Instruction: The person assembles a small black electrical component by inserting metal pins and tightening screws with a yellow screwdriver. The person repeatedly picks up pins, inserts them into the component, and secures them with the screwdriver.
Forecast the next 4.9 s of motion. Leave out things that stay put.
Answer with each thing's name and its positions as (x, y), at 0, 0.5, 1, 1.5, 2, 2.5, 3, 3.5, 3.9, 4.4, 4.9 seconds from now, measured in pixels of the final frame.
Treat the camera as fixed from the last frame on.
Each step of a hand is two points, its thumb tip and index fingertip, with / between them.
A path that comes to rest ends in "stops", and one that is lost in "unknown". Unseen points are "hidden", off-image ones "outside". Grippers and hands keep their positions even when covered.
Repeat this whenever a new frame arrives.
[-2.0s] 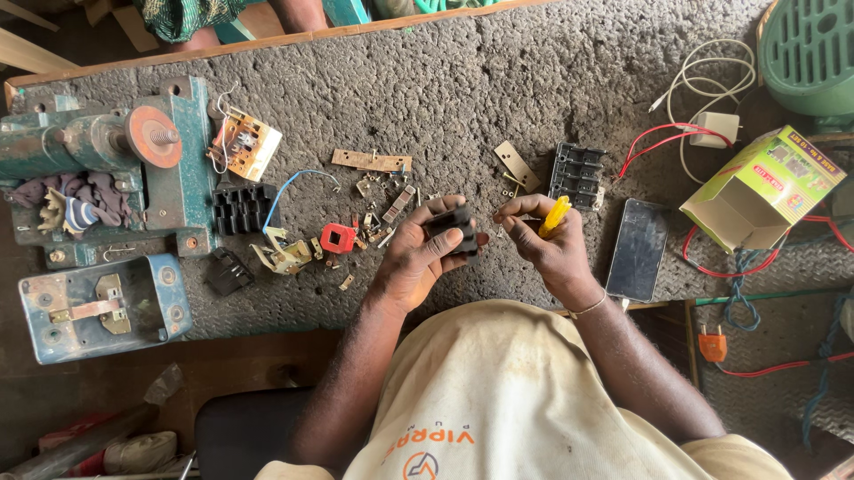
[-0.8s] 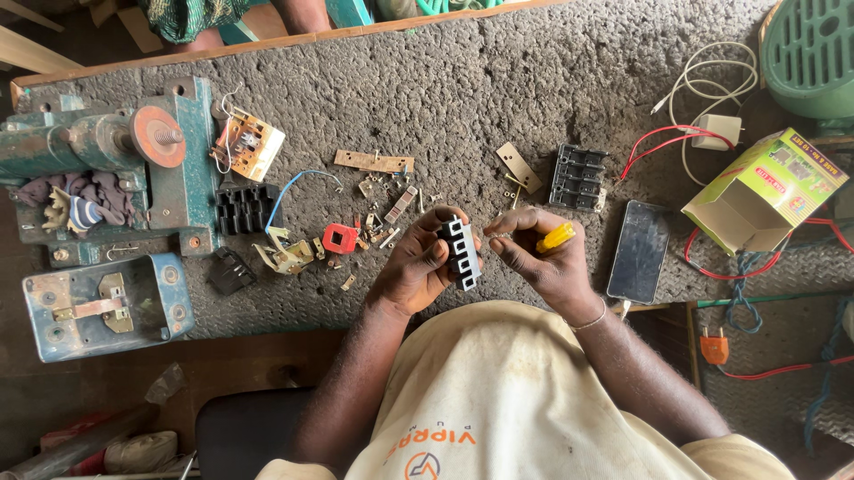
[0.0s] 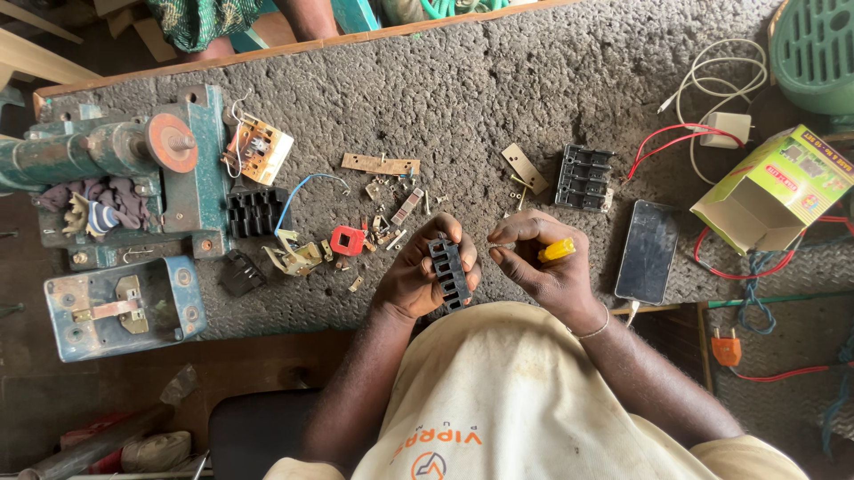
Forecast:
black plastic contact housing: (448, 273) (451, 275) (457, 279) (464, 249) (470, 247) (466, 244) (412, 223) (419, 219) (429, 223) (418, 216) (409, 213)
yellow screwdriver: (554, 251) (557, 261) (552, 259) (561, 250) (555, 252) (558, 252) (573, 205) (529, 230) (513, 225) (523, 227) (445, 209)
left hand: (426, 265)/(454, 238) (428, 271)/(454, 242) (435, 282)/(460, 248) (483, 279)/(469, 264) (489, 277)/(489, 268) (479, 285)/(449, 193) (411, 220)/(405, 211) (419, 217)/(415, 205) (433, 219)/(429, 209) (422, 213)/(421, 205) (402, 211)/(398, 189)
right hand: (493, 254)/(501, 246) (494, 257)/(503, 249) (494, 259)/(502, 251) (509, 248)/(511, 237) (501, 253)/(504, 237) (501, 248)/(506, 233) (539, 204)/(536, 195) (518, 232)/(515, 220) (506, 230)/(509, 217) (516, 234)/(514, 213) (450, 205)/(432, 187)

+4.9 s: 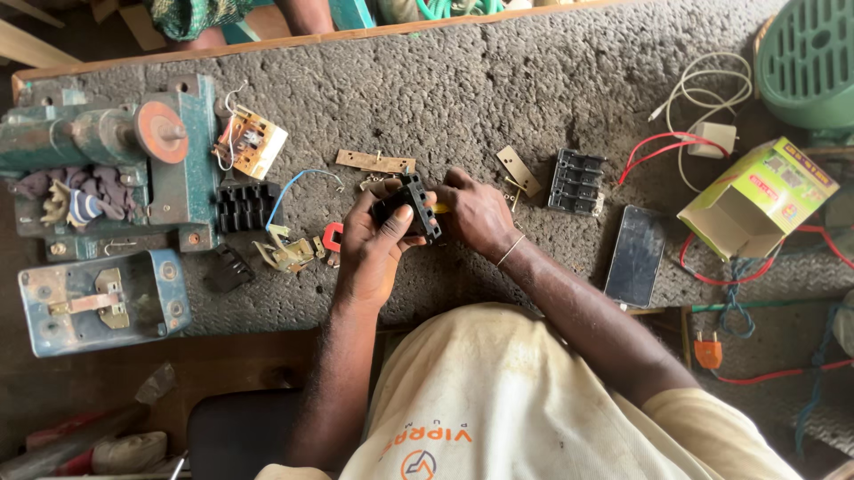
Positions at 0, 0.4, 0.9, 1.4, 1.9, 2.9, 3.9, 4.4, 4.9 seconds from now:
black plastic contact housing: (410, 209) (412, 210) (440, 216) (439, 218) (448, 223) (455, 225) (460, 231) (452, 230) (461, 232)
yellow screwdriver: (442, 208) (488, 194) (510, 222) (521, 235) (500, 269) (525, 273) (515, 238) (520, 247) (513, 245)
small metal pin: hidden (455, 211) (471, 230) (470, 239) (476, 242) (484, 248) stops
left hand: (404, 208)/(399, 185) (411, 213)/(411, 191) (450, 225)/(440, 196) (440, 218)/(441, 208) (452, 220)/(451, 211) (461, 223)/(460, 217) (472, 233)/(463, 221) (464, 225)/(457, 219) (473, 230)/(461, 222)
right hand: (447, 204)/(430, 186) (459, 218)/(458, 212) (475, 236)/(480, 228) (473, 244)/(477, 236) (489, 259)/(484, 243) (493, 258)/(491, 243) (488, 264)/(489, 261) (485, 258)/(486, 248) (486, 259)/(488, 255)

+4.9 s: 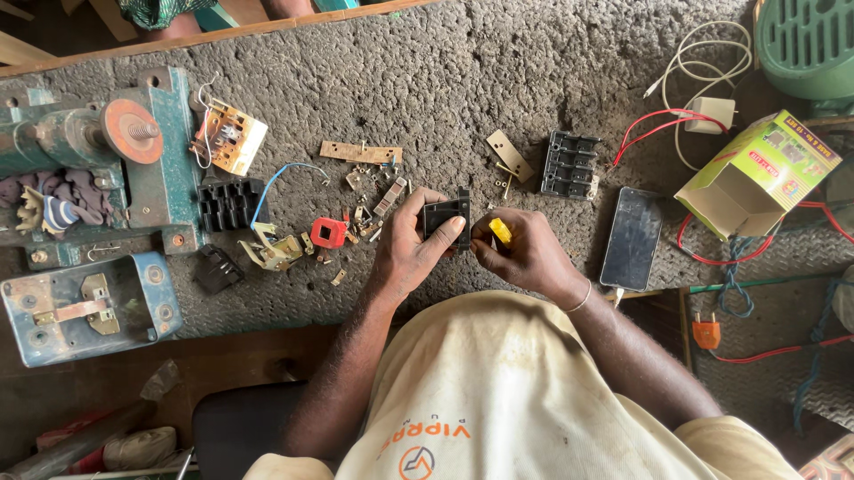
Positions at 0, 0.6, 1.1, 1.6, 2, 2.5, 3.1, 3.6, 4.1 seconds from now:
black plastic contact housing: (447, 221) (445, 218) (437, 217) (440, 207) (431, 209) (442, 228) (444, 217) stops
yellow screwdriver: (502, 232) (524, 212) (533, 222) (549, 219) (532, 215) (517, 244) (558, 240) (550, 245) (546, 246)
small metal pin: (471, 241) (482, 232) (485, 234) hidden hidden hidden (490, 235) (483, 245) (482, 245)
left hand: (459, 219)/(448, 211) (452, 212)/(448, 209) (445, 212)/(441, 208) (450, 202)/(445, 199) (441, 202)/(440, 190) (487, 203)/(479, 182) (452, 213)/(450, 207) stops
right hand: (474, 247)/(476, 243) (487, 238)/(488, 233) (489, 242)/(492, 235) (507, 238)/(500, 220) (500, 232)/(494, 214) (484, 258)/(482, 246) (494, 242)/(501, 235) (488, 255)/(494, 241) (486, 256)/(493, 244)

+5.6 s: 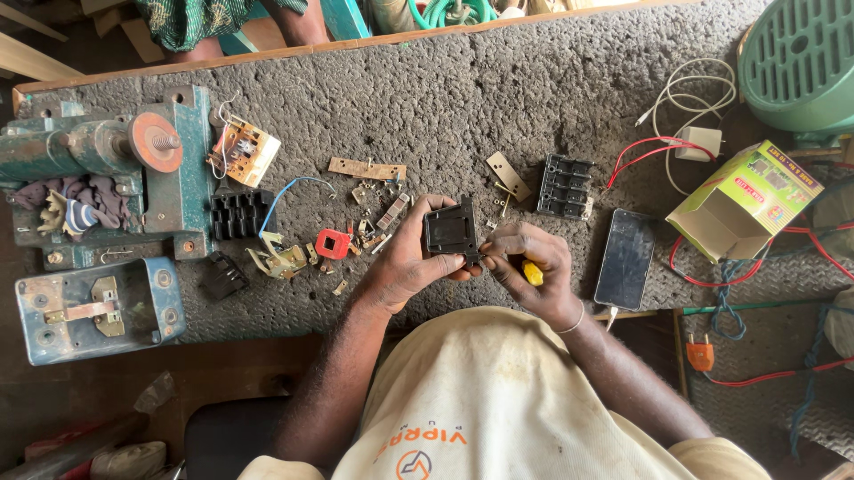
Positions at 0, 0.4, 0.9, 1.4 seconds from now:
yellow screwdriver: (531, 272) (527, 283) (515, 294) (522, 297)
right hand: (485, 259)/(488, 253) (486, 258)/(492, 253) (486, 271)/(488, 259) (494, 275)/(484, 258)

